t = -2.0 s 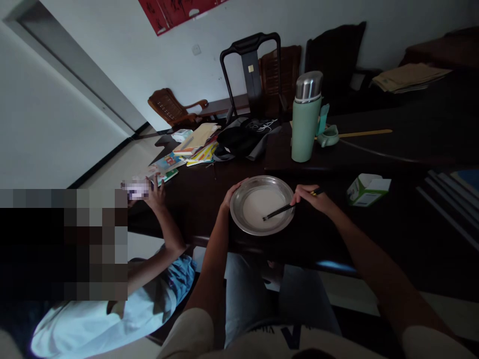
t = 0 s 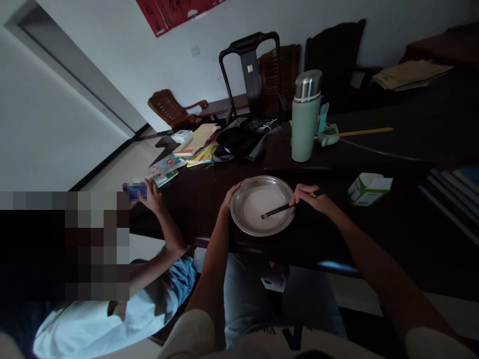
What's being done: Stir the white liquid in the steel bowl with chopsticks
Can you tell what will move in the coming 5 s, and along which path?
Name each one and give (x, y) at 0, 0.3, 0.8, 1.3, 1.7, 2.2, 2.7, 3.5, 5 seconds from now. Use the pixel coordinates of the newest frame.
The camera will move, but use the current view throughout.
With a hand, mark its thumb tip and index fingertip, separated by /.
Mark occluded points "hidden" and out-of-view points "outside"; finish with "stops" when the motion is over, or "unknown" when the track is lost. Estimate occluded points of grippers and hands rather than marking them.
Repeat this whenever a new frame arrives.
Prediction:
pair of black chopsticks: (291, 204) (298, 197) (297, 198) (298, 200) (291, 200) (291, 199) (289, 199) (293, 204) (301, 201)
right hand: (295, 191)/(297, 204) (300, 184)/(303, 198) (299, 185)/(302, 198) (300, 184)/(304, 198) (293, 190)/(293, 201) (293, 190)/(293, 200) (290, 191)/(291, 202) (296, 188)/(299, 202) (303, 183)/(306, 199)

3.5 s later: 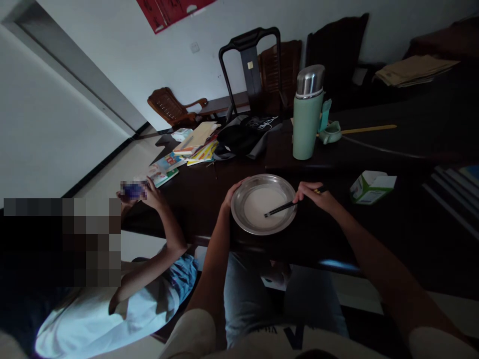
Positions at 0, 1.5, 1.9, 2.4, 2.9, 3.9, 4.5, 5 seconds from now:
pair of black chopsticks: (295, 202) (302, 200) (299, 197) (293, 199) (289, 199) stops
left hand: (242, 183)/(249, 179) (242, 183)/(249, 178) (241, 183)/(249, 178) (242, 183)/(249, 179) (241, 181)/(251, 177) (253, 182)/(257, 178) (244, 165)/(250, 161) (250, 180)/(258, 172)

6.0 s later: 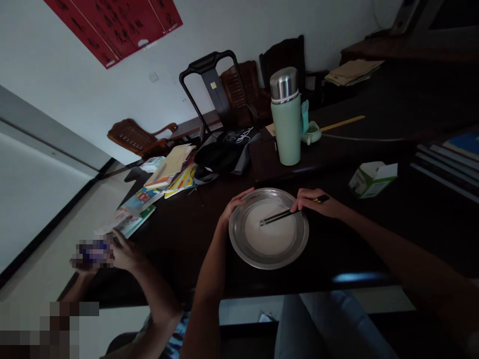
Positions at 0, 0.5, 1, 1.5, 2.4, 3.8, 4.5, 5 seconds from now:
pair of black chopsticks: (294, 210) (297, 210) (298, 206) (298, 205) (297, 210) (296, 208) (307, 209) (305, 212)
right hand: (298, 200)/(303, 211) (301, 200)/(305, 211) (300, 196)/(305, 208) (300, 195)/(305, 207) (299, 198)/(304, 209) (299, 197)/(304, 208) (307, 188)/(314, 205) (305, 191)/(313, 207)

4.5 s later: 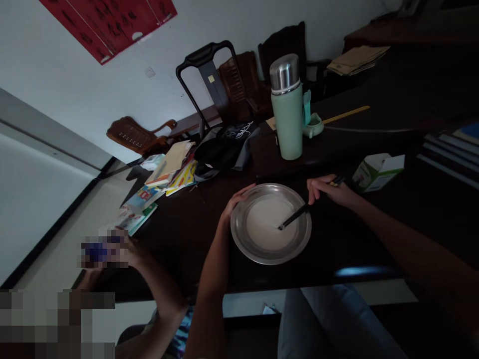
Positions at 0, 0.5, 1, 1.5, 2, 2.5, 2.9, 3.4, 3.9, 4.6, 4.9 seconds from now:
pair of black chopsticks: (310, 204) (308, 207) (306, 209) (305, 210) (304, 211) (305, 211) (309, 206) (310, 206) (310, 204) (301, 210) (310, 206)
right hand: (309, 182)/(317, 200) (308, 186)/(315, 202) (305, 188)/(314, 204) (304, 191)/(313, 206) (304, 191)/(313, 206) (304, 191)/(313, 206) (308, 185)/(316, 202) (309, 184)/(317, 202) (310, 181)/(316, 199) (302, 192)/(309, 207) (308, 184)/(316, 201)

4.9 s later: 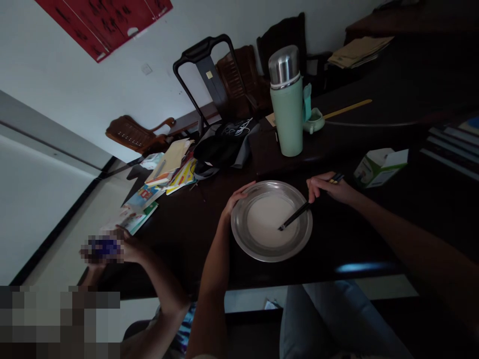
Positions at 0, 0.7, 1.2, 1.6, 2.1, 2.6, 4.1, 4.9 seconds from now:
pair of black chopsticks: (311, 202) (302, 207) (300, 206) (306, 207) (306, 208) (306, 208) (303, 206) (312, 202)
right hand: (309, 180)/(317, 197) (303, 189)/(310, 202) (302, 188)/(309, 202) (304, 186)/(314, 202) (305, 186)/(315, 202) (305, 186)/(314, 202) (303, 189)/(311, 202) (309, 180)/(319, 197)

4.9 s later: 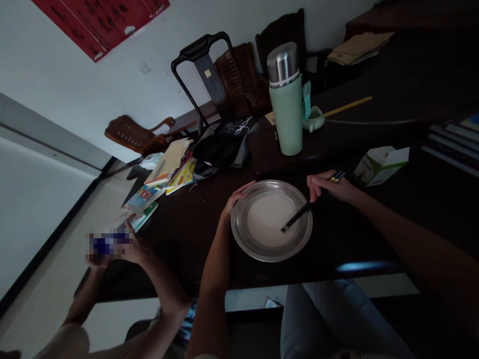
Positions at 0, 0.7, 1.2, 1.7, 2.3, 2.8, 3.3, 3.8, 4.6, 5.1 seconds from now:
pair of black chopsticks: (312, 202) (302, 202) (304, 200) (304, 199) (309, 198) (311, 198) (314, 199) (313, 202) (309, 196) (310, 198)

